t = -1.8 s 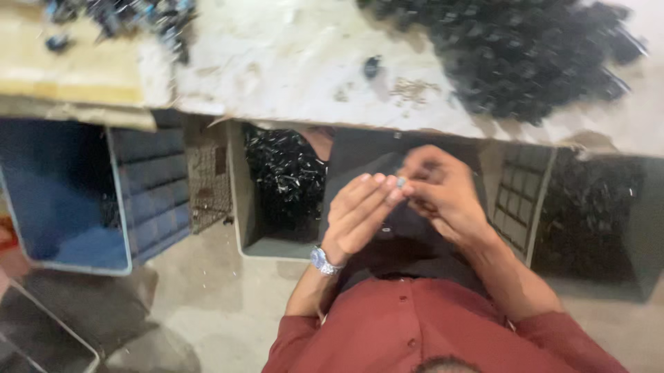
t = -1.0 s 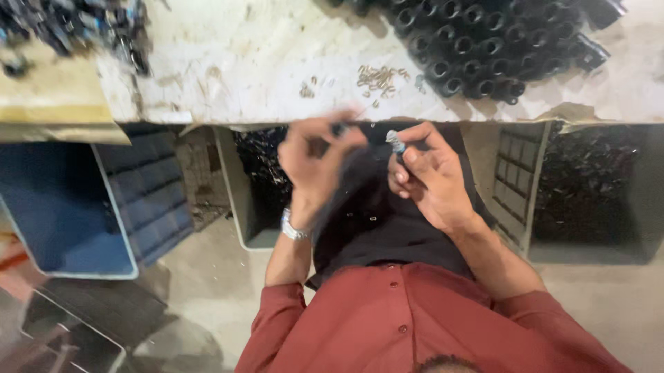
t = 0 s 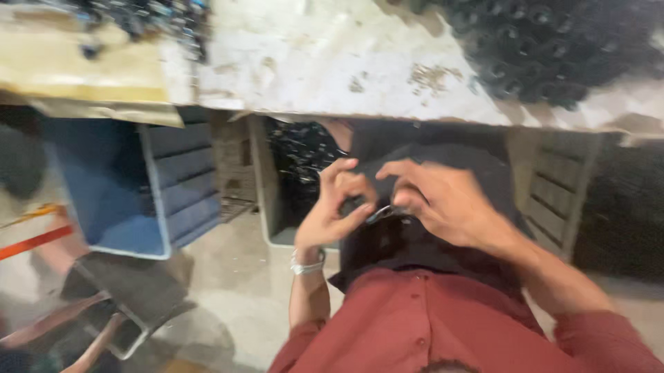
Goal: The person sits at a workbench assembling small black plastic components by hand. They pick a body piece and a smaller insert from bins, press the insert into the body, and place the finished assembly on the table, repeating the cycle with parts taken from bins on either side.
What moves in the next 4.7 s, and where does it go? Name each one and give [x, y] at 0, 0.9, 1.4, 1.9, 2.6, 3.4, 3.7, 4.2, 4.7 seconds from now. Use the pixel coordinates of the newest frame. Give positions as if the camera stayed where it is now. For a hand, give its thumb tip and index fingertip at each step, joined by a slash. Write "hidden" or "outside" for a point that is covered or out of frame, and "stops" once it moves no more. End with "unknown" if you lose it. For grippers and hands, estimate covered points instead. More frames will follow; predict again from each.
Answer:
blue-grey lock insert with key: hidden [277, 66] [401, 165] [411, 150] [506, 135] [435, 162] hidden hidden hidden
black plastic tubular body: hidden hidden hidden hidden outside [422, 162] [298, 172] hidden hidden
left hand: [373, 197]/[367, 167] [291, 73]/[276, 56] [390, 156]/[413, 158] [400, 184]/[406, 162] outside [416, 167]/[425, 155] [301, 182]/[303, 147] outside outside
right hand: [406, 185]/[399, 178] [435, 159]/[435, 151] [404, 158]/[406, 153] [427, 140]/[426, 131] [510, 147]/[503, 127] [422, 159]/[437, 150] [414, 132]/[418, 85] [460, 151]/[454, 144] [462, 138]/[463, 126]

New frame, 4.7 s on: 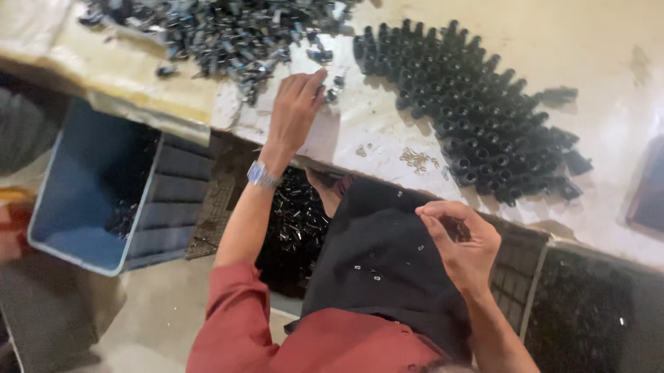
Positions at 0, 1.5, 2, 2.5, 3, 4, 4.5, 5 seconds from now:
blue-grey lock insert with key: [320, 87] [435, 223] [409, 241] hidden hidden hidden hidden hidden
black plastic tubular body: hidden [397, 181] [390, 233] hidden hidden hidden hidden hidden
blue-grey lock insert with key: hidden [325, 106] [325, 106] [325, 106] [316, 153] [404, 219] [443, 228] [419, 222]
left hand: [327, 95]/[326, 67] [409, 196]/[385, 191] [388, 237]/[393, 225] [312, 189]/[320, 180] [322, 160]/[319, 151] [390, 228]/[391, 217] [410, 136]/[405, 121] [401, 214]/[401, 202]
right hand: [430, 216]/[432, 208] [447, 231]/[441, 225] [395, 243]/[390, 234] [378, 197]/[393, 163] [407, 217]/[411, 210] [408, 226]/[414, 222] [449, 232]/[446, 222] [427, 234]/[419, 222]

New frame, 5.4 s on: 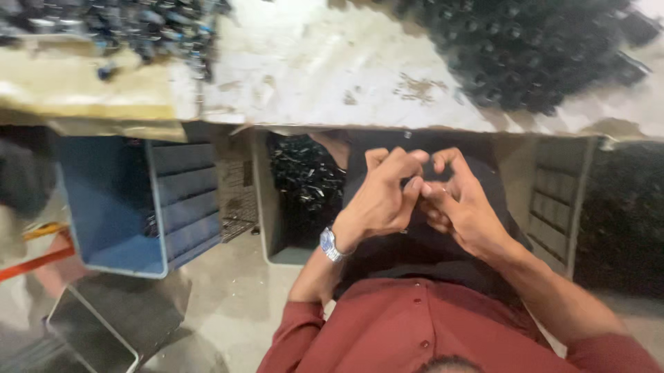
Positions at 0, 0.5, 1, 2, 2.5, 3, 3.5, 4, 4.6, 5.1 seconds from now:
blue-grey lock insert with key: hidden hidden [264, 31] [416, 173] [419, 179] [457, 152] hidden hidden hidden hidden
blue-grey lock insert with key: hidden hidden hidden hidden hidden hidden hidden hidden [222, 52] [276, 72]
left hand: [410, 180]/[414, 170] [304, 79]/[299, 53] [268, 40]/[260, 26] [410, 174]/[414, 172] [392, 165]/[390, 148] [347, 61]/[341, 46] [406, 195]/[431, 156] [315, 192]/[306, 164] [238, 64]/[235, 51] [281, 91]/[279, 64]
right hand: [412, 177]/[426, 162] [411, 145]/[416, 103] [415, 139]/[419, 96] [427, 174]/[432, 168] [431, 181]/[426, 171] [463, 168]/[456, 143] [427, 191]/[419, 184] [416, 148]/[433, 97] [450, 161]/[452, 155] [433, 158]/[433, 150]

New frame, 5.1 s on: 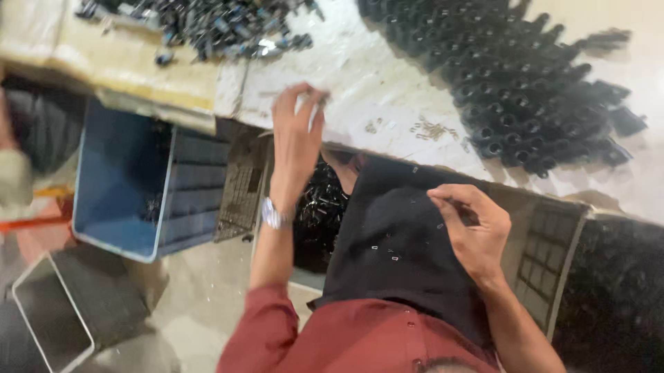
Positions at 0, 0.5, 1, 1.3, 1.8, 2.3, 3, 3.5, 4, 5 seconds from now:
blue-grey lock insert with key: [316, 98] [428, 200] [413, 200] [423, 203] [477, 182] [439, 163] hidden hidden hidden hidden
black plastic tubular body: hidden hidden hidden hidden hidden [400, 137] [411, 223] hidden hidden hidden
blue-grey lock insert with key: hidden hidden hidden hidden hidden hidden hidden hidden [305, 48] [416, 191]
left hand: [317, 114]/[321, 92] [421, 206]/[415, 194] [402, 207]/[409, 201] [417, 206]/[424, 200] [359, 40]/[348, 6] [398, 150]/[415, 122] [396, 235]/[414, 178] [311, 205]/[314, 189] [297, 67]/[300, 64] [417, 198]/[414, 183]
right hand: [437, 198]/[439, 191] [438, 200]/[444, 199] [420, 212]/[426, 208] [428, 208]/[434, 200] [471, 177]/[463, 172] [446, 170]/[446, 161] [404, 253]/[403, 247] [421, 168]/[452, 128] [423, 174]/[448, 138] [435, 197]/[436, 191]

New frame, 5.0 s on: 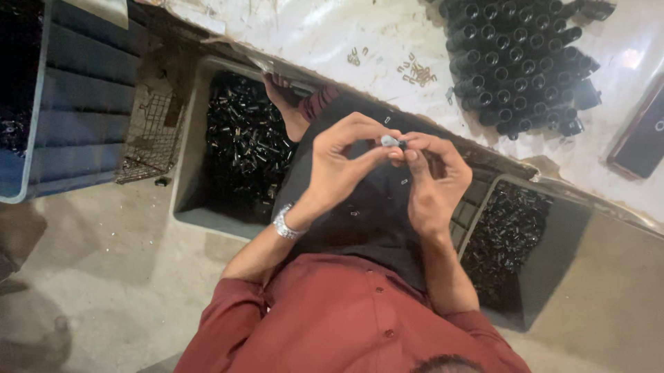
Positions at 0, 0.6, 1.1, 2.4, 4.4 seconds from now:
blue-grey lock insert with key: [392, 142] [411, 153] [413, 153] [413, 147] hidden
left hand: [394, 150]/[394, 132] [409, 160]/[405, 142] [408, 161]/[409, 145] [383, 167]/[401, 142] unknown
right hand: [409, 150]/[411, 144] [432, 161]/[436, 157] [432, 166]/[437, 158] [415, 149]/[408, 143] [434, 107]/[439, 98]

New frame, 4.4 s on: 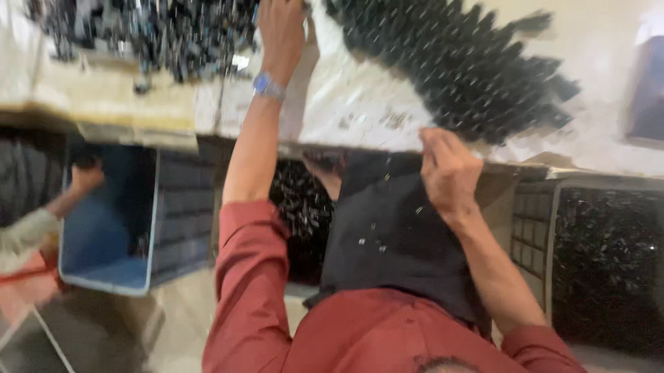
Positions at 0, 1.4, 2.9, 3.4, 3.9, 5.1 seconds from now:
blue-grey lock insert with key: hidden [395, 173] [376, 198] [385, 202] [389, 192] [408, 194]
right hand: [421, 140]/[421, 132] [404, 180]/[405, 171] [408, 198]/[399, 181] [421, 192]/[414, 185] [411, 164]/[403, 148] [419, 202]/[419, 195]

